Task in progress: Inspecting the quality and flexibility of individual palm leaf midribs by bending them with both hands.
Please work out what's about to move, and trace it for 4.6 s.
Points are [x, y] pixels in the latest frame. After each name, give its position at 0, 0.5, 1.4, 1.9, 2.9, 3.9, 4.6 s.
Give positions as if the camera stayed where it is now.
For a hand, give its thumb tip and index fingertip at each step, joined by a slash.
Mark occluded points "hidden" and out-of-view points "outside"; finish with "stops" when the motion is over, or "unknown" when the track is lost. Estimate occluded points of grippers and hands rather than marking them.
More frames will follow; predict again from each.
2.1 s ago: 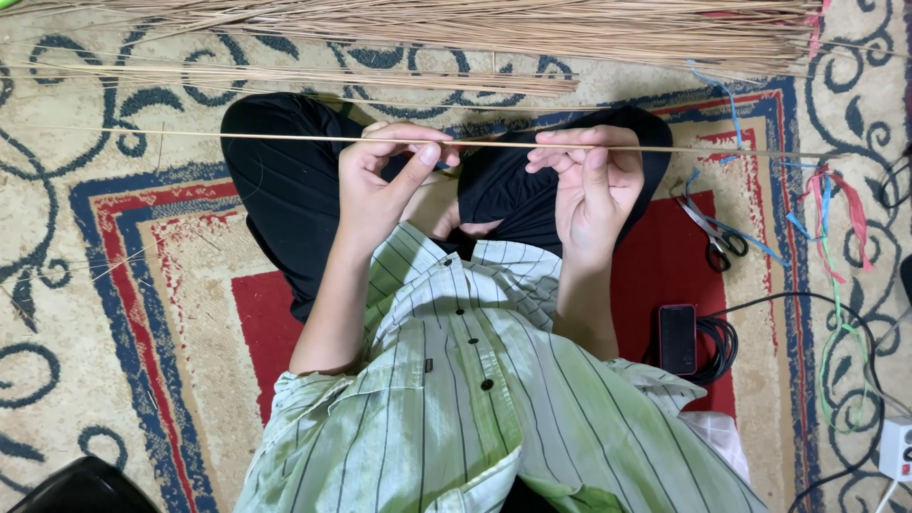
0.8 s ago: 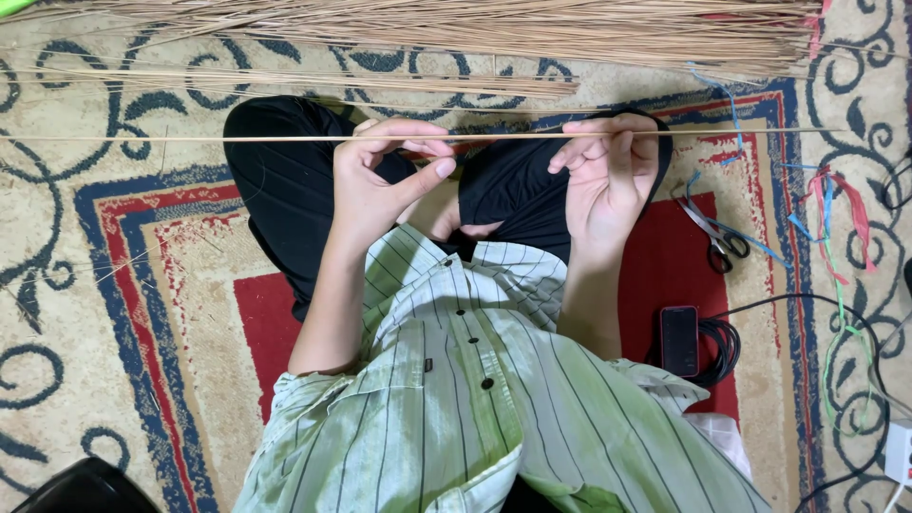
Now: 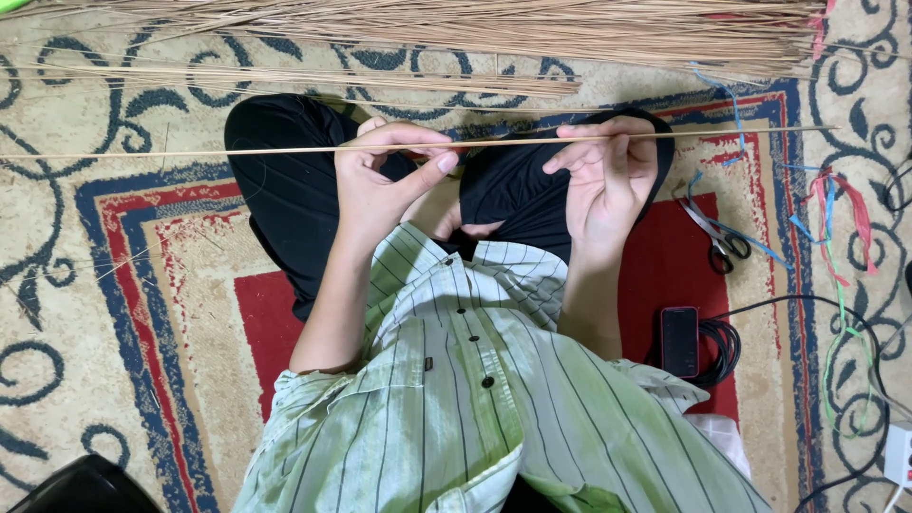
left hand: [456, 159]/[445, 135] [467, 163]/[455, 144] [460, 170]/[452, 149] [461, 171]/[452, 157] [444, 174]/[435, 163] stops
right hand: [627, 138]/[613, 131] [610, 152]/[595, 148] [609, 161]/[591, 156] [610, 168]/[595, 166] [623, 147]/[606, 143] [615, 148]/[600, 146] [616, 144]/[600, 140]

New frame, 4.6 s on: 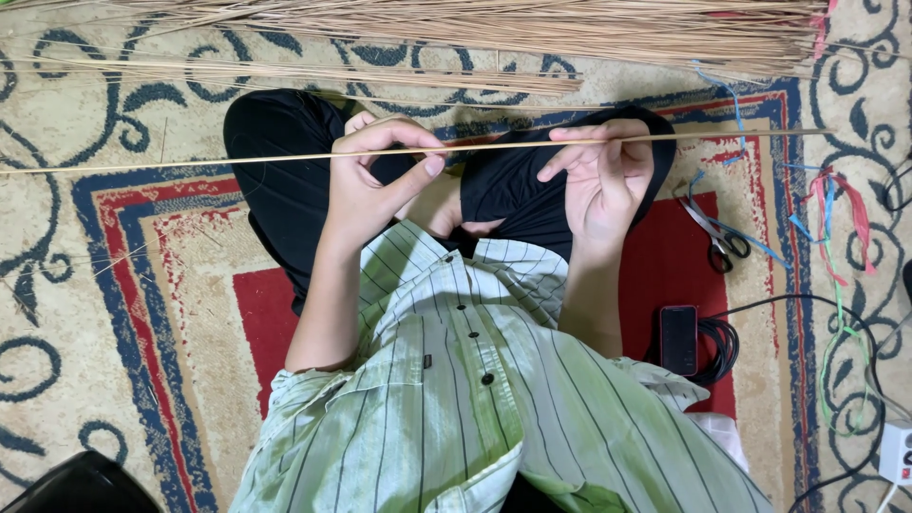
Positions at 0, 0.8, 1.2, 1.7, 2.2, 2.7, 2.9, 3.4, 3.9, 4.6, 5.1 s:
thin tan palm leaf midrib: [418, 150] [399, 155] [332, 108] [301, 118] [280, 109] [277, 115] [274, 117] [275, 122] [277, 121] [318, 122] [322, 123]
left hand: [447, 164]/[440, 155] [469, 167]/[458, 152] [395, 110]/[390, 104] [457, 129]/[465, 122] [455, 133]/[457, 120] [449, 128]/[450, 115] [450, 129]/[450, 118] [456, 134]/[452, 122] [455, 134]/[452, 125] [424, 123]/[428, 117] [430, 124]/[437, 116]
right hand: [619, 141]/[603, 137] [594, 151]/[576, 149] [615, 138]/[603, 129] [561, 143]/[549, 133] [561, 149]/[551, 136] [559, 156]/[554, 128] [556, 153]/[554, 123] [570, 153]/[555, 127] [556, 155]/[556, 132] [588, 143]/[586, 128] [596, 143]/[578, 125]

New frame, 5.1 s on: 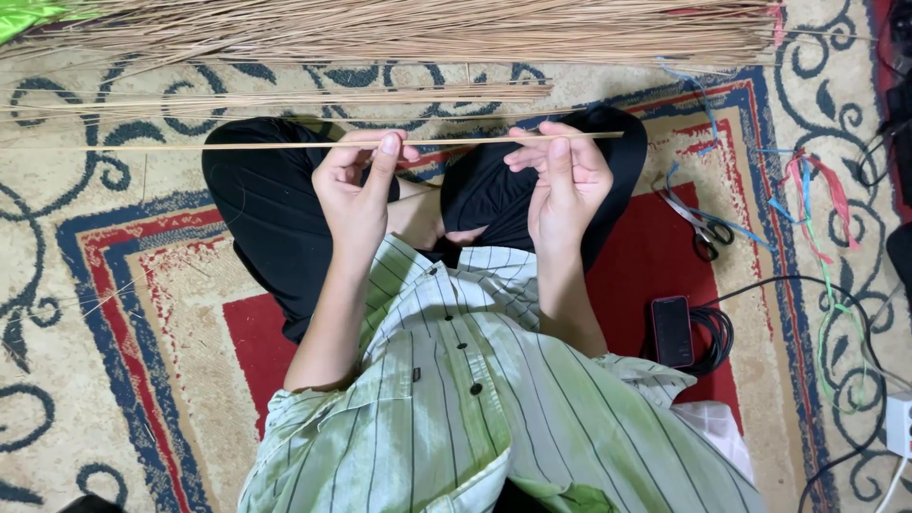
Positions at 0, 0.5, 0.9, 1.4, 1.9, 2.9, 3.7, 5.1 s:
thin tan palm leaf midrib: [291, 145] [290, 140] [336, 136] [397, 153] [385, 150] [452, 142] [453, 141] [512, 151]
left hand: [396, 137]/[403, 130] [391, 135]/[398, 129] [359, 126]/[372, 120] [431, 150]/[437, 143] [420, 143]/[435, 147] [402, 143]/[420, 135] [393, 145]/[406, 128] [431, 162]/[446, 146]
right hand: [561, 142]/[542, 127] [545, 149]/[535, 133] [629, 129]/[622, 116] [518, 152]/[522, 143] [521, 139]/[521, 131] [552, 135]/[556, 131] [584, 130]/[592, 128] [545, 143]/[559, 143]

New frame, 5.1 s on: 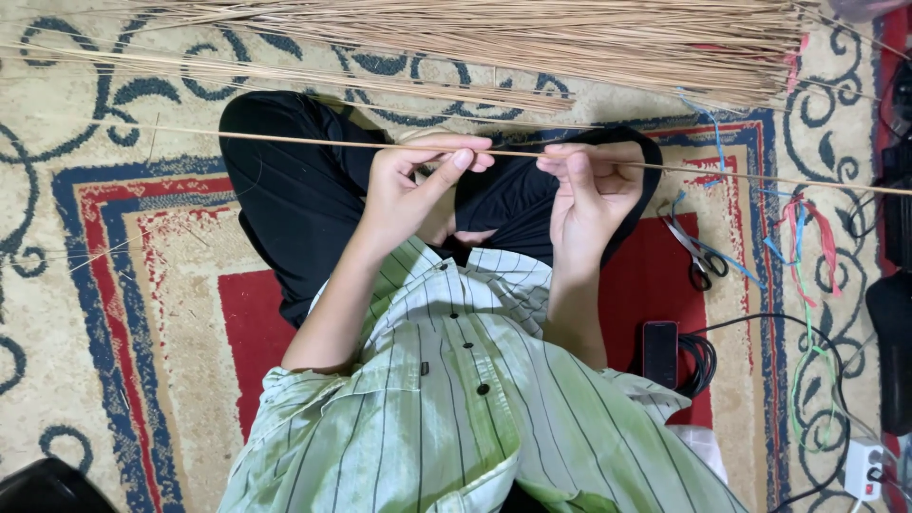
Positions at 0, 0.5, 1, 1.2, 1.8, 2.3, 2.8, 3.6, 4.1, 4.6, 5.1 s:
thin tan palm leaf midrib: [549, 155] [537, 170] [587, 181] [624, 188] [598, 157] [647, 195] [666, 200] [725, 201] [738, 201] [728, 245] [733, 170]
left hand: [472, 155]/[488, 142] [466, 166]/[490, 163] [472, 151]/[497, 163] [466, 137]/[494, 149] [420, 125]/[446, 121] [468, 152]/[485, 150] [448, 137]/[472, 135] [420, 120]/[440, 114] [456, 140]/[473, 135] [436, 132]/[459, 125] [400, 111]/[423, 103]
right hand: [579, 152]/[592, 155] [592, 165]/[608, 164] [602, 178]/[621, 178] [603, 174]/[618, 175] [617, 154]/[636, 157] [564, 170]/[579, 178] [588, 163]/[597, 169] [603, 154]/[614, 157] [577, 161]/[588, 164] [569, 161]/[577, 162] [608, 147]/[613, 146]

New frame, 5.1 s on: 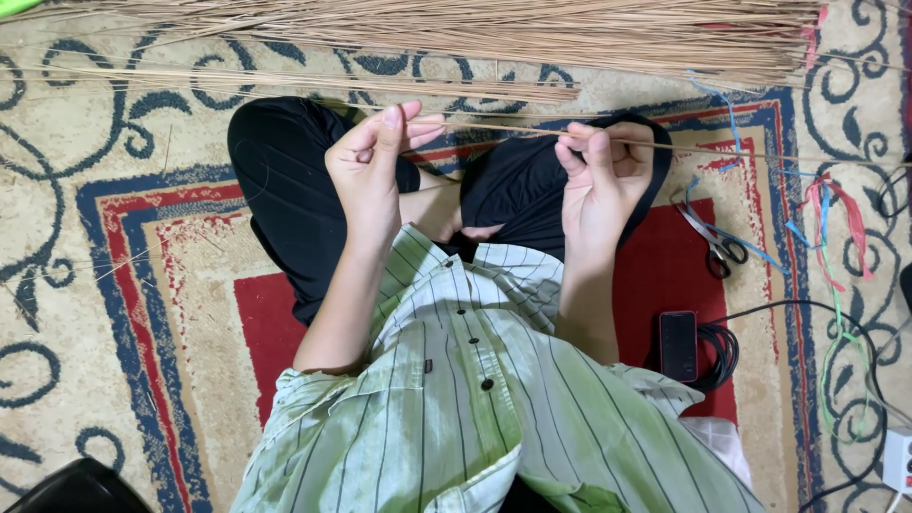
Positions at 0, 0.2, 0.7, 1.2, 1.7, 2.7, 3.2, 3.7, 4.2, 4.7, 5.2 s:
thin tan palm leaf midrib: [734, 152] [735, 151] [719, 180] [679, 159] [649, 159] [567, 153] [518, 149] [513, 154] [498, 132] [465, 145] [463, 150]
left hand: [392, 110]/[415, 101] [416, 117]/[432, 111] [436, 125]/[450, 116] [366, 103]/[385, 98] [473, 149]/[484, 135] [470, 151]/[478, 135] [462, 148]/[470, 134] [445, 141]/[458, 132] [409, 127]/[414, 116] [449, 146]/[448, 127] [466, 160]/[463, 153]
right hand: [605, 135]/[612, 134] [602, 133]/[611, 134] [587, 141]/[593, 144] [601, 139]/[604, 141] [559, 154]/[570, 156] [572, 146]/[578, 145] [588, 146]/[599, 143] [554, 153]/[561, 152] [601, 137]/[604, 133] [601, 150]/[611, 144] [597, 152]/[608, 150]

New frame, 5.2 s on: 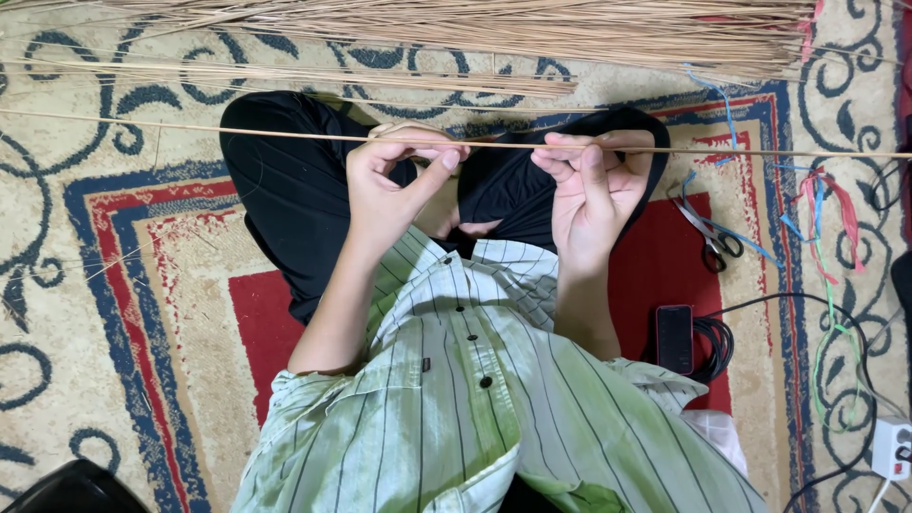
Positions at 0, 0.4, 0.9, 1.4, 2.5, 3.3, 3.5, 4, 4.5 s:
thin tan palm leaf midrib: [463, 144] [463, 143] [464, 146] [466, 150] [493, 131] [460, 32] [459, 31] [454, 65] hidden
left hand: [467, 154]/[464, 148] [467, 154]/[462, 153] [458, 161]/[455, 152] [461, 156]/[460, 150] [423, 126]/[417, 119] [341, 15]/[345, 5] [406, 35]/[405, 18] [405, 59]/[405, 56] [408, 89]/[418, 83]
right hand: [599, 146]/[610, 144] [593, 144]/[602, 141] [599, 144]/[606, 141] [600, 147]/[606, 142] [600, 133]/[605, 125] [558, 58]/[574, 39] [522, 47]/[523, 42] [520, 79]/[514, 75] [495, 102]/[492, 105]

